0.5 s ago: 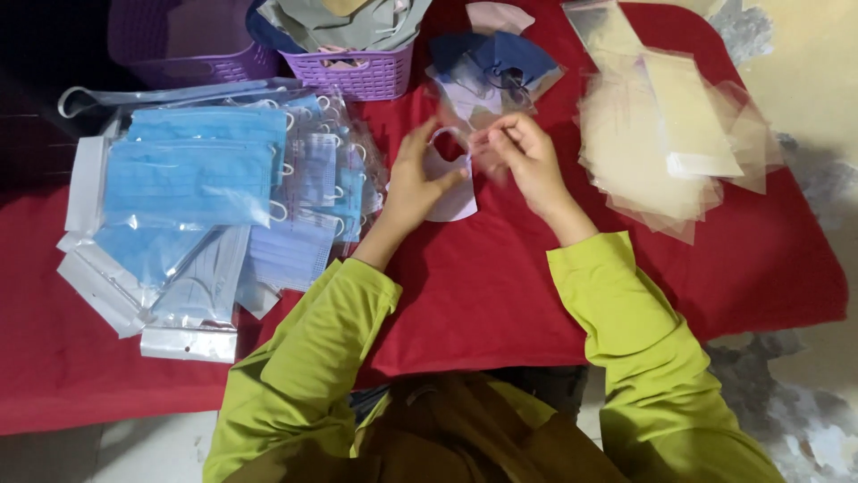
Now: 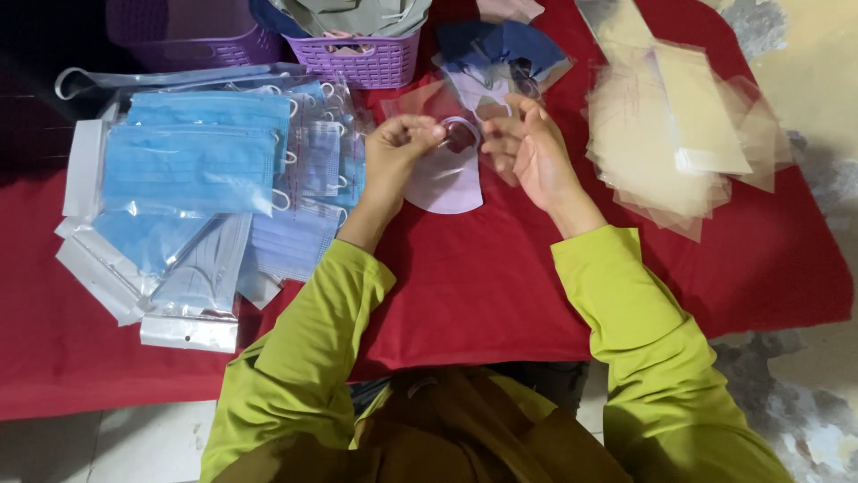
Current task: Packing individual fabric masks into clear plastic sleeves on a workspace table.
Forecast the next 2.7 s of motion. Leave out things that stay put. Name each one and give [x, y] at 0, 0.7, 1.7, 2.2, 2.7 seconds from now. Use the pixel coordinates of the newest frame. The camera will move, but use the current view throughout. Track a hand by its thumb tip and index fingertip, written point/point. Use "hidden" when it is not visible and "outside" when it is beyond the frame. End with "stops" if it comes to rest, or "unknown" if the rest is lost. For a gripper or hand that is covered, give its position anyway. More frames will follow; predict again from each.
lilac fabric mask: [444, 180] [444, 180] [459, 200] [484, 182] [487, 147]
clear plastic sleeve: [432, 118] [481, 120] [381, 90] [384, 86] [408, 116]
left hand: [445, 131]/[435, 119] [482, 164]/[438, 81] [397, 100]/[391, 90] [399, 100]/[392, 90] [442, 124]/[438, 103]
right hand: [533, 106]/[510, 101] [512, 121]/[524, 112] [456, 191]/[448, 143] [474, 179]/[479, 170] [478, 136]/[485, 123]

